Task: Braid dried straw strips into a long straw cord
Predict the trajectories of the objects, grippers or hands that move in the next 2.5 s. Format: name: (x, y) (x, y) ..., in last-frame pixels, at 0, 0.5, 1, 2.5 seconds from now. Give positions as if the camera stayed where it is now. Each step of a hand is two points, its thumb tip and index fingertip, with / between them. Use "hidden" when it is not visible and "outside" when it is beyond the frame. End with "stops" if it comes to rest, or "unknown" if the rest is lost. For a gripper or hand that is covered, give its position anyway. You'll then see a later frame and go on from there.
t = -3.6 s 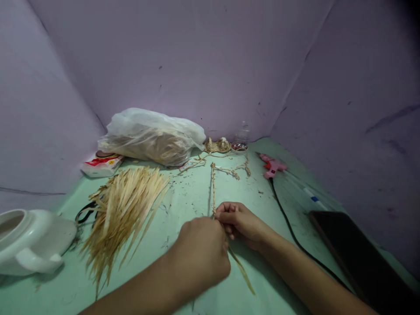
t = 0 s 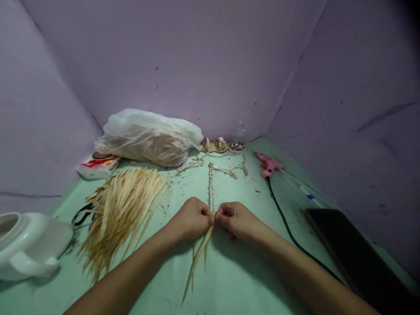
right hand: (217, 221)/(218, 223) (213, 221)/(216, 222) (211, 219)/(218, 223) (224, 237)/(220, 237)

